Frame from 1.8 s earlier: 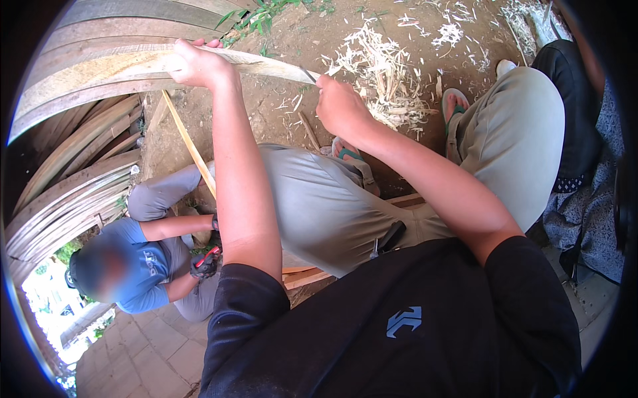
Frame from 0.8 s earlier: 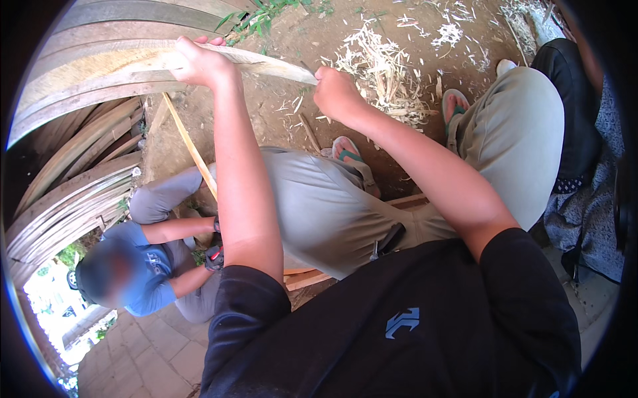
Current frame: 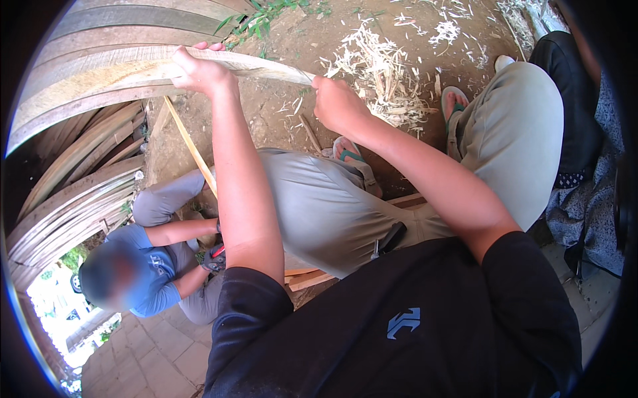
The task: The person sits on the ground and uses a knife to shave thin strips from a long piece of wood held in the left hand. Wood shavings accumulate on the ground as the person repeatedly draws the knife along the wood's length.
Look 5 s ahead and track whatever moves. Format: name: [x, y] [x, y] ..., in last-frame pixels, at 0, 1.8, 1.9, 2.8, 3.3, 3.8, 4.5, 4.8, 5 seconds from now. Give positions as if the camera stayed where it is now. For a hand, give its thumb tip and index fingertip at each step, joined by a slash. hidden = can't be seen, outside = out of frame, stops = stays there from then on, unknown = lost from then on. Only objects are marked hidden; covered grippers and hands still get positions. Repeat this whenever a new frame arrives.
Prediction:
long pale tapered piece of wood: [221, 59] [215, 67] [214, 68] [215, 67] [210, 72] [208, 74] stops
knife with wooden handle: [315, 85] [340, 93] [335, 91] [328, 91] [315, 88] [312, 88] [310, 89] [318, 88] [305, 86]
left hand: [178, 48]/[183, 48] [173, 64]/[184, 53] [172, 65]/[186, 52] [165, 51]/[167, 54] [154, 66]/[174, 57] [153, 69]/[176, 61] [152, 74]/[175, 68] [151, 79]/[175, 71] [153, 74]/[177, 67]
right hand: [321, 98]/[317, 90] [342, 102]/[339, 96] [338, 100]/[335, 93] [329, 102]/[327, 94] [321, 101]/[317, 91] [316, 102]/[312, 94] [315, 100]/[312, 94] [323, 95]/[318, 93] [310, 96]/[306, 91]

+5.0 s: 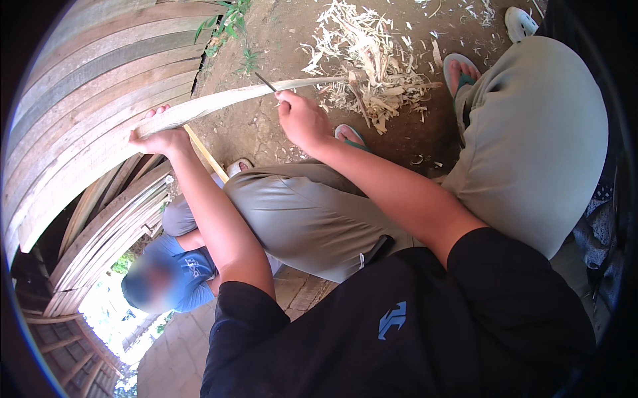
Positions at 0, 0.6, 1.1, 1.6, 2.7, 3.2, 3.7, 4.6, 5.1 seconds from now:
long pale tapered piece of wood: [177, 114] [175, 117] [174, 116] [174, 115] [176, 116] [177, 115] [177, 98] [198, 123] [195, 97]
knife with wooden handle: [276, 93] [276, 96] [300, 87] [286, 91] [288, 89] [283, 89] [307, 78] [357, 12] [365, 20]
left hand: [128, 135]/[148, 116] [128, 136]/[148, 116] [128, 137]/[148, 114] [127, 135]/[147, 112] [128, 136]/[147, 115] [131, 136]/[146, 114] [137, 109]/[153, 87] [136, 94]/[142, 93] [136, 96]/[153, 79]
right hand: [283, 102]/[279, 96] [288, 104]/[284, 98] [302, 99]/[296, 93] [291, 102]/[286, 95] [292, 104]/[287, 97] [293, 102]/[288, 97] [304, 86]/[299, 84] [347, 26]/[346, 23] [359, 36]/[359, 30]

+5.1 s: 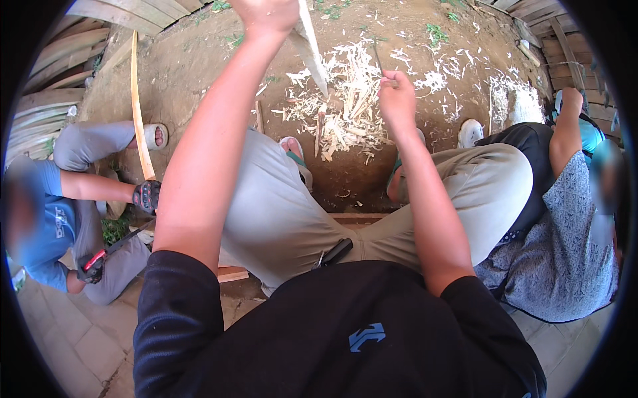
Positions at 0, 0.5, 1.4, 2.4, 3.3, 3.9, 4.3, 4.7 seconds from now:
long pale tapered piece of wood: [297, 15] [287, 1] outside outside outside outside [272, 3] [259, 8]
knife with wooden handle: [383, 74] [361, 119] [353, 121] [353, 121] [358, 127] [331, 101] [325, 101] [314, 98]
right hand: [384, 81]/[382, 77] [369, 120]/[377, 113] unknown

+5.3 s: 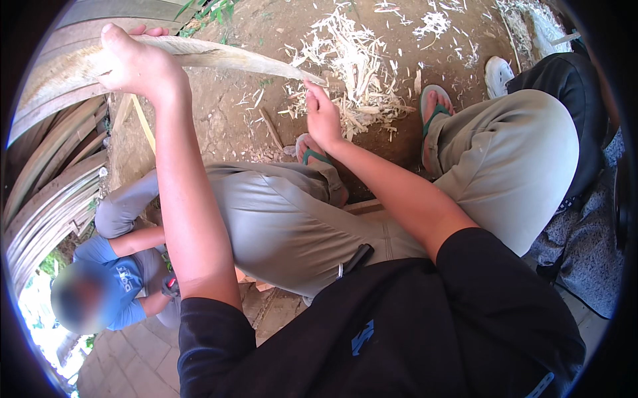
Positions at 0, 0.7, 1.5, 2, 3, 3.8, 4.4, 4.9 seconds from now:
knife with wooden handle: [306, 85] [304, 80] [297, 83] [292, 83] [289, 83] [310, 85] [302, 82] [286, 80]
left hand: [116, 26]/[120, 30] [116, 16]/[129, 21] [104, 39]/[110, 43] [105, 40]/[106, 43] [104, 44]/[110, 48] [106, 38]/[111, 44] [104, 45]/[112, 48] [99, 49]/[111, 51]
right hand: [308, 94]/[306, 81] [308, 89]/[306, 78] [306, 95]/[300, 82] [301, 91]/[299, 78] [299, 99]/[295, 86] [310, 92]/[308, 82] [304, 94]/[299, 82] [298, 93]/[293, 82]

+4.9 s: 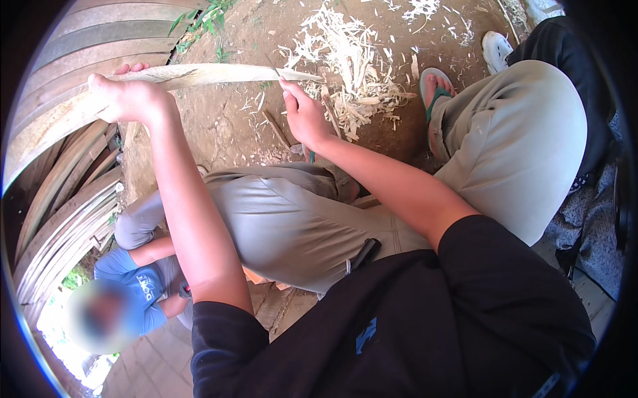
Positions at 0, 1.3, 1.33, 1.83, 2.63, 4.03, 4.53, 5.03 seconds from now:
knife with wooden handle: [282, 83] [293, 81] [296, 82] [283, 83] [297, 80] [299, 86] [294, 81] [316, 86]
left hand: [93, 81]/[106, 80] [96, 77]/[106, 76] [96, 76]/[106, 76] [95, 83]/[102, 83] [98, 72]/[107, 74] [94, 87]/[104, 87] [91, 86]/[99, 86] [95, 102]/[109, 87]
right hand: [293, 94]/[287, 83] [296, 90]/[291, 80] [297, 90]/[292, 80] [289, 96]/[284, 88] [302, 86]/[294, 77] [303, 97]/[298, 88] [299, 92]/[291, 84] [320, 93]/[315, 87]

